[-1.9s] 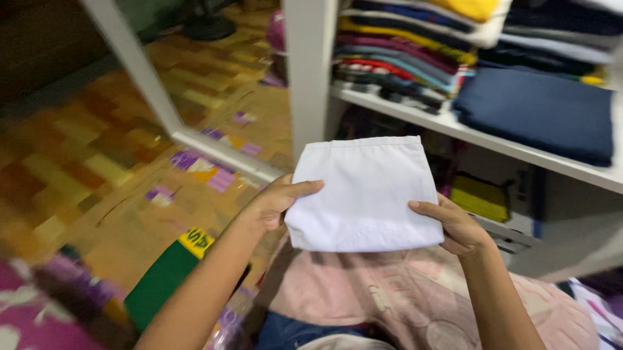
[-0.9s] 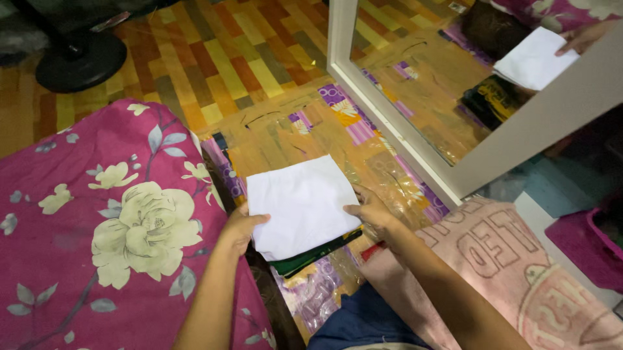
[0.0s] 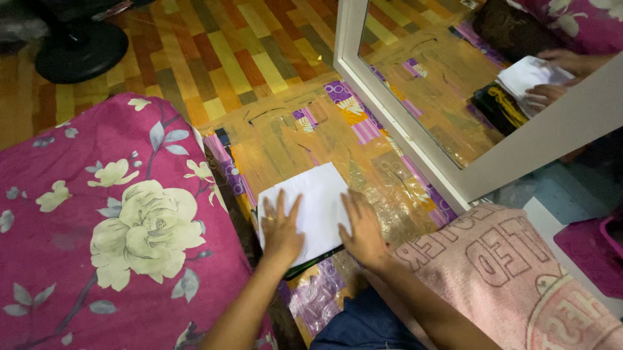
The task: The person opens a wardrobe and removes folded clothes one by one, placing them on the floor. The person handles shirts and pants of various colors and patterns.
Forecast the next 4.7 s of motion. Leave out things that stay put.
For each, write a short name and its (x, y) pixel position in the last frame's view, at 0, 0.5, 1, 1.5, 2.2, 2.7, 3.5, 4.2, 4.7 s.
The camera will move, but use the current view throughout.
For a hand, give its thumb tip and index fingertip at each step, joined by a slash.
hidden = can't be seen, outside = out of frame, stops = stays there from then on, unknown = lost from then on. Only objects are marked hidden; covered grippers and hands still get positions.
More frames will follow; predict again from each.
left hand: (300, 235)/(300, 195) (320, 249)/(322, 209) (361, 241)/(358, 202) (534, 268)/(556, 231) outside outside outside outside outside
right hand: (340, 224)/(344, 193) (340, 238)/(339, 205) (423, 230)/(425, 202) outside outside outside outside outside outside

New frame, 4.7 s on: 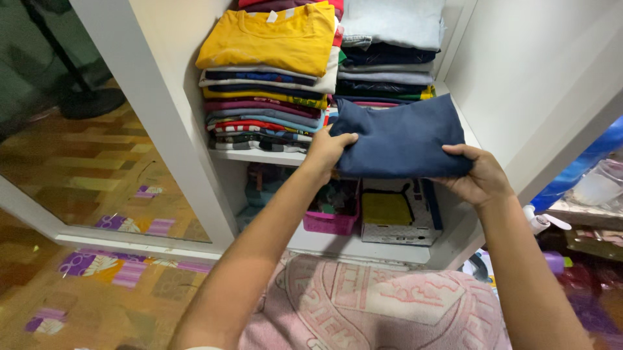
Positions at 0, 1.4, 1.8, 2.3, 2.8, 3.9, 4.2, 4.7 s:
folded slate-blue pants: (401, 139) outside outside outside stops
navy shorts with light blue trim: hidden hidden hidden hidden hidden (387, 136) (387, 136) (375, 159)
left hand: (357, 137)/(355, 129) outside outside outside outside (353, 200)/(352, 162) (372, 176)/(372, 144) (334, 180)/(347, 168)
right hand: (450, 148)/(435, 143) outside/(86, 344) outside/(119, 342) outside outside (369, 201)/(363, 188) (404, 195)/(393, 184) (428, 172)/(406, 168)

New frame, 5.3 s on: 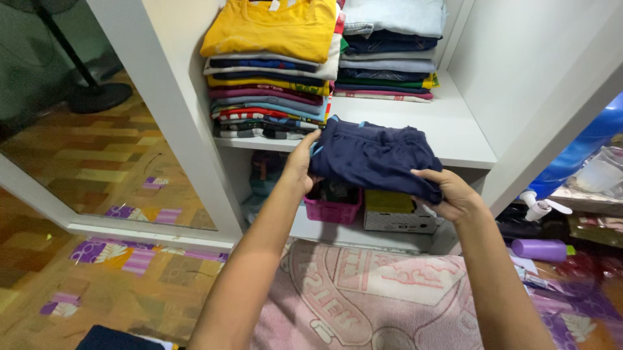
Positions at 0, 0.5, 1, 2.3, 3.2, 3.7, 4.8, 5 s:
navy shorts with light blue trim: (375, 159) (360, 182) (146, 281) outside stops
left hand: (318, 129)/(330, 138) (316, 172)/(320, 175) (72, 312)/(97, 295) outside outside (180, 241)/(163, 214) (268, 67)/(273, 37) (262, 70)/(275, 39)
right hand: (415, 170)/(412, 172) (405, 166)/(397, 173) (190, 241)/(185, 242) outside (128, 323)/(118, 282) (235, 184)/(230, 170) (314, 75)/(292, 71) (315, 74)/(293, 71)

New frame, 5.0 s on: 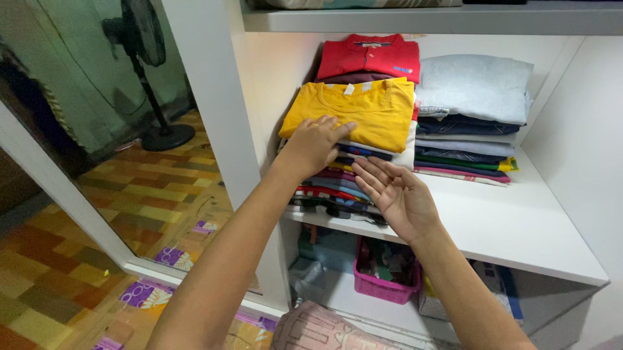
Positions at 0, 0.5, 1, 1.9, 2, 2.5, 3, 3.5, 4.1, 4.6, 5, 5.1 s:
bundle with yellow crew-neck T-shirt: (352, 113) (354, 111) (355, 137) (319, 249) (292, 269) (187, 326) (204, 335) stops
left hand: (335, 151)/(352, 124) (342, 127)/(354, 109) (325, 175)/(306, 146) (269, 265)/(275, 246) (245, 291)/(248, 269) outside/(154, 346) outside outside outside outside (226, 336)/(206, 329) (232, 311)/(216, 299)
right hand: (394, 166)/(369, 158) (401, 159)/(372, 154) (404, 149)/(392, 139) (384, 252)/(362, 233) (358, 268)/(338, 247) (233, 301)/(224, 289) (239, 309)/(229, 298) (241, 304)/(231, 288) (248, 312)/(241, 300) (249, 334)/(230, 328) (236, 319)/(223, 308) (247, 298)/(236, 286)

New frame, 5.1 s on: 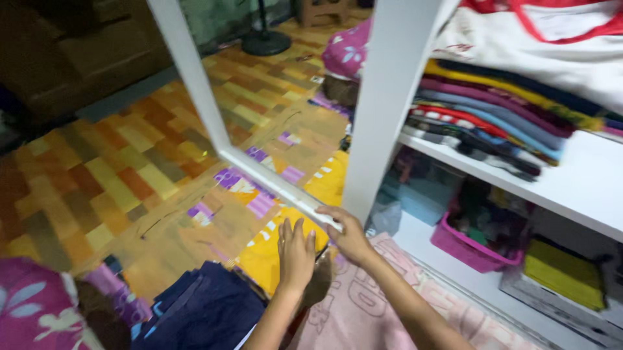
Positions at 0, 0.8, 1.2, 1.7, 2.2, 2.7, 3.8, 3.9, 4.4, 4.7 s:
bundle with white and red jersey: (535, 47) (535, 47) (535, 47) (534, 74) (531, 111) (503, 192) (285, 238) (276, 239) (272, 235) (273, 240)
left hand: (313, 233)/(300, 218) (499, 143)/(511, 103) (513, 110)/(544, 74) (532, 88)/(561, 65) (455, 152)/(436, 125) (420, 169)/(437, 173) (253, 257)/(246, 240) (251, 258)/(244, 243) (259, 262)/(248, 256) (256, 264)/(248, 261)
right hand: (328, 227)/(320, 212) (548, 167)/(545, 137) (559, 158)/(550, 128) outside/(569, 115) (618, 139)/(599, 128) (599, 214)/(577, 202) (333, 228)/(321, 216) (325, 227)/(313, 214) (309, 223)/(309, 208) (313, 230)/(316, 217)

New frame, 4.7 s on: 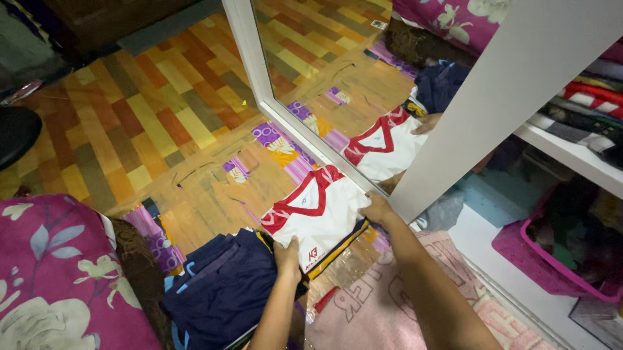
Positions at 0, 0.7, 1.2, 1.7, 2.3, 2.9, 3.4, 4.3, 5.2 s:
bundle with yellow and green V-neck jersey: outside outside outside outside outside outside outside outside (560, 232)
left hand: (295, 237)/(287, 231) (325, 247)/(316, 225) (328, 245)/(317, 224) (387, 223)/(371, 189) outside outside outside (536, 124)/(594, 138) (533, 244)/(546, 233)
right hand: (360, 210)/(365, 195) (360, 214)/(347, 207) (362, 216)/(350, 205) (416, 210)/(411, 189) outside outside outside outside outside

